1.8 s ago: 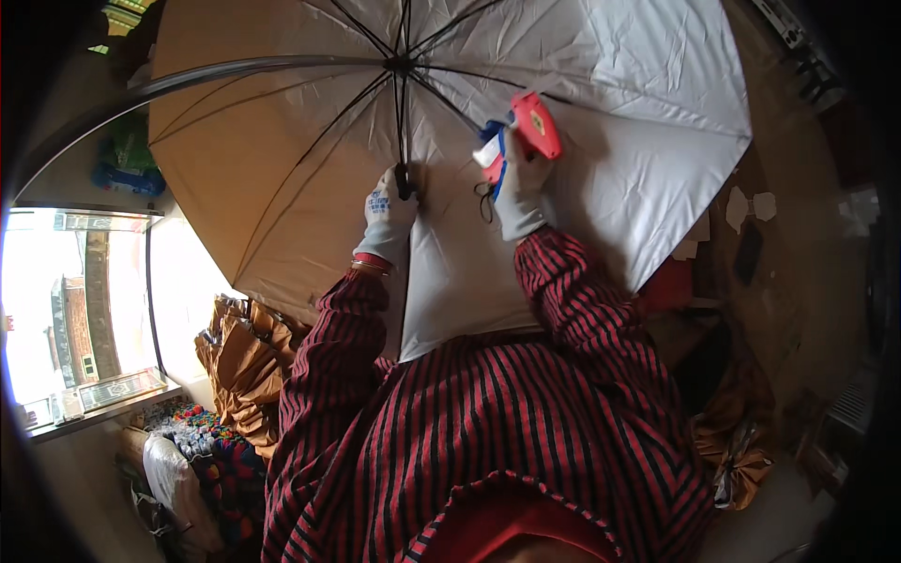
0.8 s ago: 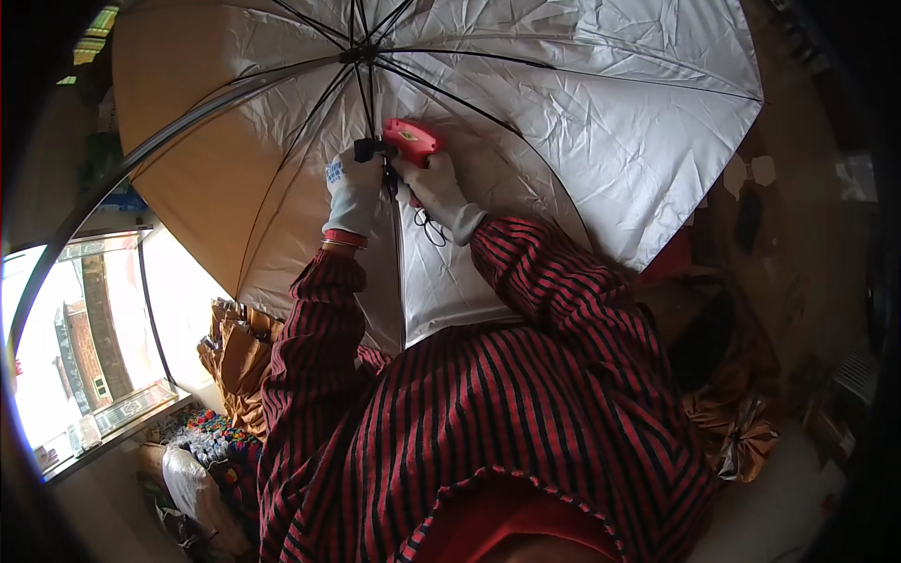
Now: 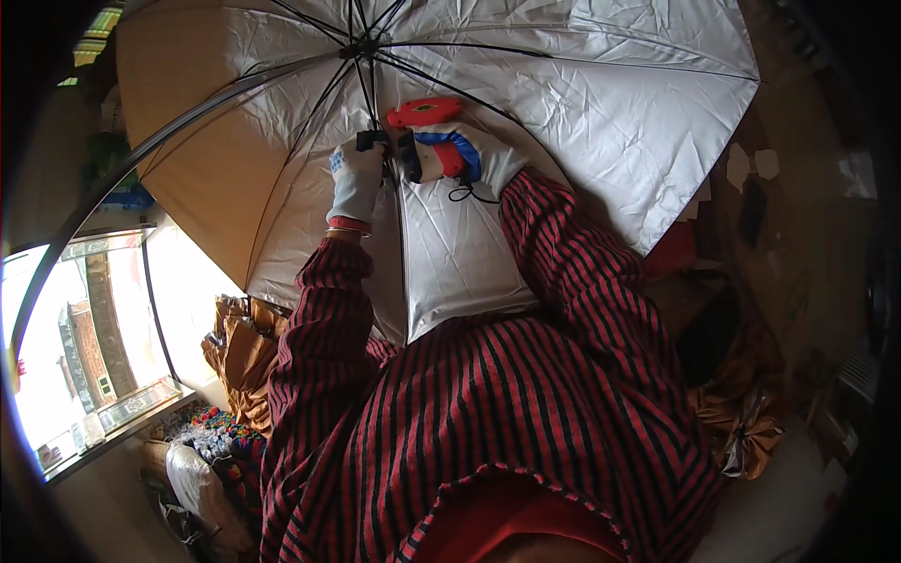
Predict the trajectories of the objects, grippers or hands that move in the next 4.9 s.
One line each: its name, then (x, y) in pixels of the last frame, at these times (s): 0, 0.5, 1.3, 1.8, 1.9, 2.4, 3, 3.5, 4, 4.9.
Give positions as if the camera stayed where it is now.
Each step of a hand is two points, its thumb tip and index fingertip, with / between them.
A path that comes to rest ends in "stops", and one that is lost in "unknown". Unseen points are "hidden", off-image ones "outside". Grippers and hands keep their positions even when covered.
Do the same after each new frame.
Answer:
open umbrella with silver lining: (360, 48) (361, 52) (363, 52) (336, 15) (342, 22) (367, 38) (380, 42) (380, 44) (375, 46) (373, 53)
red tagging gun with yellow label: (425, 113) (423, 111) (438, 119) (412, 148) (416, 141) (528, 84) (444, 118) (429, 129) (433, 126) (421, 119)
left hand: (379, 142)/(376, 141) (380, 143)/(381, 142) (383, 141)/(378, 138) (314, 104)/(294, 91) (334, 111)/(296, 94) (400, 163)/(378, 140) (398, 151)/(386, 143) (398, 142)/(392, 141) (389, 143)/(386, 142) (385, 142)/(384, 139)
right hand: (421, 133)/(402, 125) (416, 128)/(406, 134) (427, 141)/(409, 146) (402, 182)/(391, 171) (406, 171)/(399, 152) (480, 98)/(486, 88) (428, 139)/(426, 136) (418, 152)/(417, 150) (428, 153)/(418, 146) (408, 129)/(394, 142)

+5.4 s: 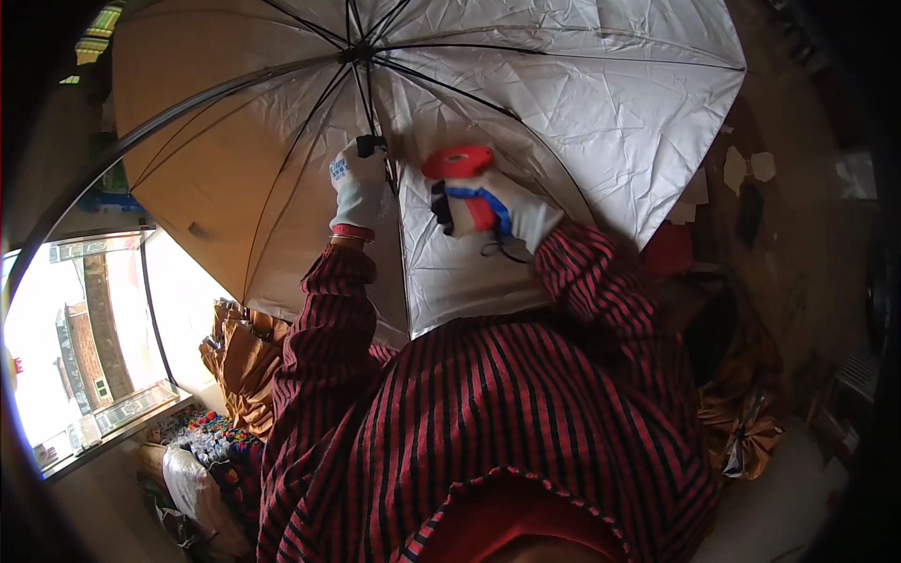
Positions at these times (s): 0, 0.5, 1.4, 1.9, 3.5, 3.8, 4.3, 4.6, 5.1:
open umbrella with silver lining: (358, 53) (346, 68) (341, 55) (339, 56) (352, 64) (350, 67) (344, 55) stops
red tagging gun with yellow label: (458, 160) (666, 112) (613, 233) (617, 239) hidden hidden hidden hidden hidden
red tagging gun with white-blue label: hidden hidden hidden (664, 242) (506, 83) (422, 166) (411, 178) (408, 183) (419, 172)
left hand: (373, 146)/(373, 144) (377, 164)/(368, 158) (387, 190)/(368, 173) (386, 187)/(370, 171) (386, 140)/(377, 151) (382, 134)/(376, 145) stops
right hand: (450, 177)/(436, 187) (655, 138)/(617, 112) (616, 245)/(623, 249) (653, 253)/(669, 255) (479, 102)/(480, 97) (402, 188)/(408, 186) (395, 198)/(398, 201) (392, 202)/(395, 205) (404, 181)/(399, 190)

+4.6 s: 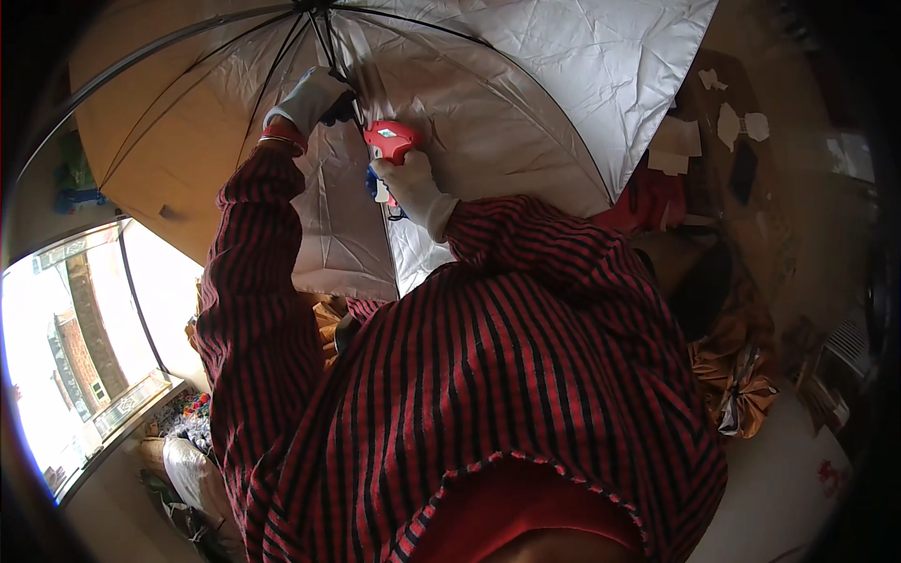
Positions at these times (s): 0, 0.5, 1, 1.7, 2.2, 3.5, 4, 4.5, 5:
open umbrella with silver lining: (313, 6) (319, 0) outside (324, 7) (325, 5) outside outside outside (309, 0)
red tagging gun with white-blue label: (391, 138) (404, 125) (395, 118) (425, 64) (430, 80) (397, 116) (402, 111) (422, 80) (390, 103)
left hand: (353, 88)/(350, 104) (357, 86)/(353, 100) (351, 85)/(351, 91) (283, 66)/(273, 56) (370, 80)/(349, 80) (351, 84)/(353, 89) (351, 81)/(353, 85) (317, 66)/(286, 59) (340, 83)/(335, 95)
right hand: (375, 159)/(378, 163) (387, 136)/(382, 147) (387, 132)/(379, 147) (414, 90)/(417, 90) (422, 106)/(423, 103) (385, 133)/(384, 136) (387, 113)/(377, 128) (410, 105)/(411, 91) (373, 131)/(378, 131)

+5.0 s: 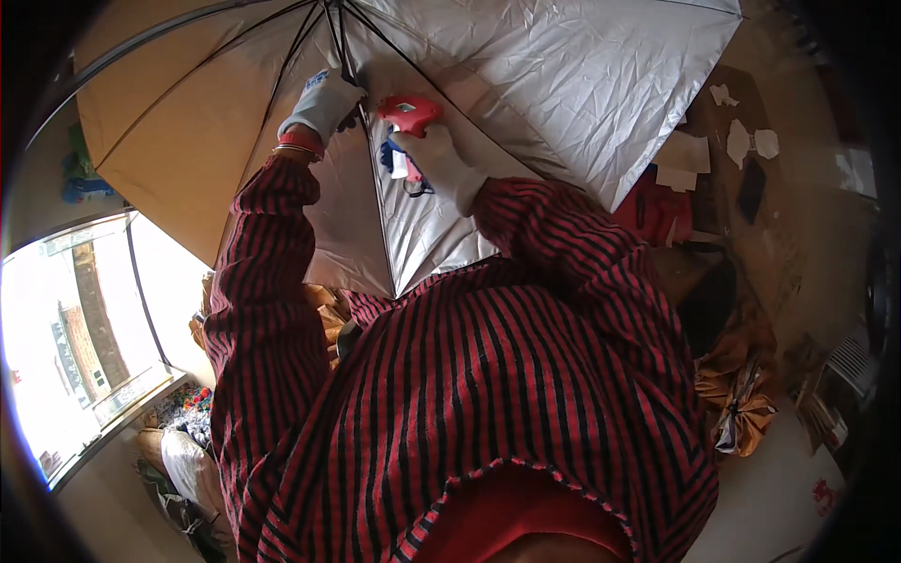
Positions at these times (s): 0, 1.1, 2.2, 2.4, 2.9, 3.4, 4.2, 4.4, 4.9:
open umbrella with silver lining: (332, 4) outside (348, 2) outside outside outside (337, 5) outside outside
red tagging gun with white-blue label: (410, 111) (407, 121) (411, 100) (419, 114) (413, 133) (417, 124) (423, 92) (415, 102) (407, 125)
left hand: (360, 88)/(354, 100) (365, 92)/(359, 107) (372, 87)/(353, 90) (376, 87)/(373, 95) (376, 90)/(375, 97) (378, 96)/(379, 105) (351, 83)/(336, 77) (352, 92)/(340, 86) (371, 87)/(368, 95)
right hand: (392, 138)/(396, 138) (386, 160)/(384, 151) (401, 124)/(402, 122) (399, 140)/(399, 138) (392, 148)/(395, 153) (402, 137)/(393, 143) (404, 120)/(407, 115) (399, 125)/(402, 117) (390, 147)/(391, 151)

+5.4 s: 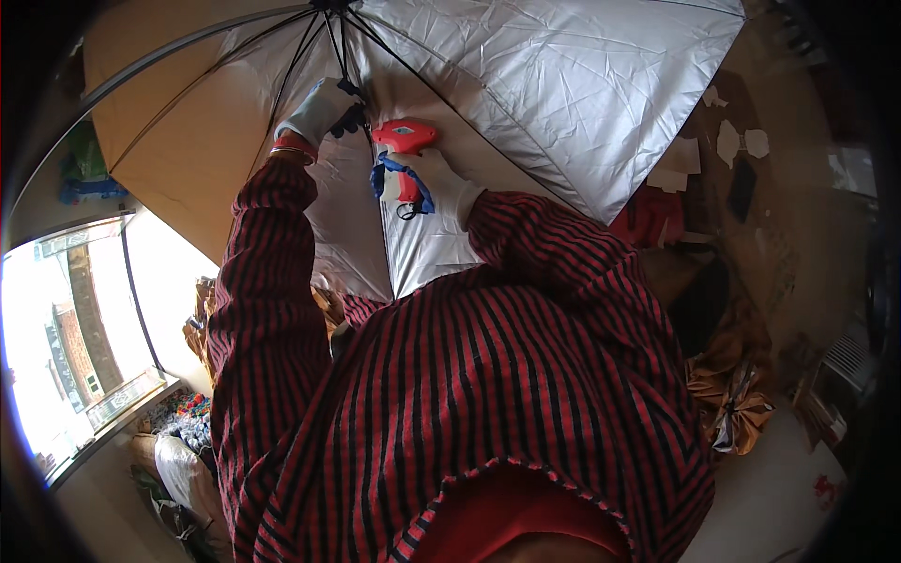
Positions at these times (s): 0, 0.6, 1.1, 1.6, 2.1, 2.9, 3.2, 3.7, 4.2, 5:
open umbrella with silver lining: (331, 6) (327, 7) (332, 8) (327, 12) (319, 17) (315, 12) (316, 10) (324, 13) (310, 15) (308, 7)
red tagging gun with white-blue label: (404, 135) (406, 132) (404, 133) (428, 106) (407, 125) (403, 128) (405, 128) (403, 128) (415, 101) (399, 127)
left hand: (360, 95)/(361, 107) (358, 106)/(360, 111) (366, 108)/(363, 116) (312, 87)/(285, 76) (357, 97)/(353, 109) (355, 106)/(354, 119) (353, 107)/(353, 118) (358, 99)/(359, 111) (285, 77)/(262, 76) (360, 91)/(359, 104)
right hand: (389, 150)/(389, 153) (388, 190)/(381, 186) (388, 145)/(379, 151) (411, 127)/(412, 126) (389, 146)/(390, 144) (384, 156)/(381, 159) (390, 166)/(387, 175) (385, 138)/(378, 148) (399, 121)/(400, 117) (380, 151)/(382, 150)

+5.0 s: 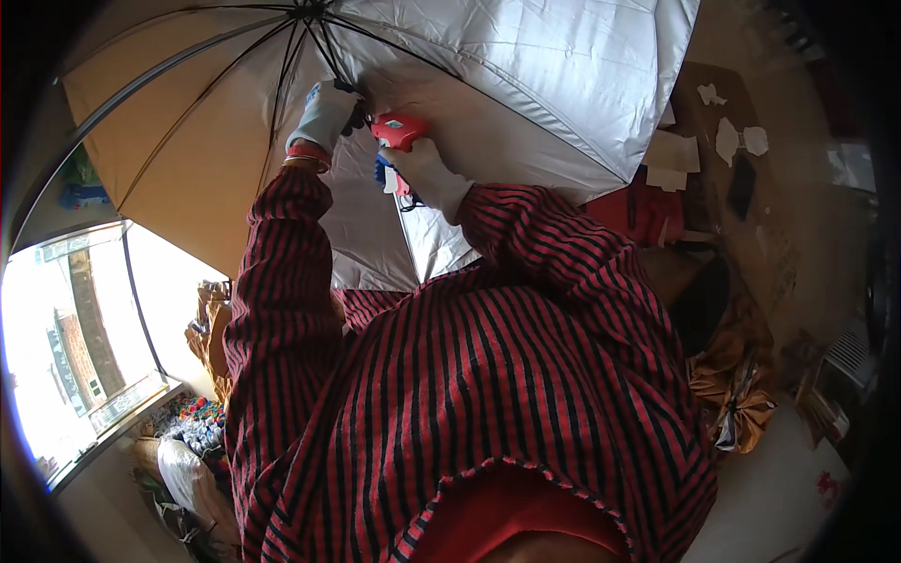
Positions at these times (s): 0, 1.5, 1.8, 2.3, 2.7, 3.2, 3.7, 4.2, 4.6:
open umbrella with silver lining: (308, 11) (308, 16) (290, 6) (299, 21) (317, 13) stops
red tagging gun with white-blue label: (400, 129) (406, 121) (397, 105) (403, 112) (403, 134) (401, 135) (408, 132) (407, 131) (401, 139)
left hand: (361, 94)/(360, 107) (361, 98)/(362, 107) (294, 106)/(283, 104) (341, 111)/(322, 109) (363, 98)/(361, 111) (361, 102)/(361, 117) (362, 94)/(363, 104) (357, 103)/(357, 109) (363, 98)/(361, 108)
right hand: (381, 153)/(383, 152) (382, 161)/(385, 165) (382, 127)/(377, 128) (389, 137)/(389, 134) (382, 153)/(383, 156) (387, 153)/(387, 154) (396, 151)/(394, 156) (392, 148)/(389, 152) (387, 159)/(388, 162)

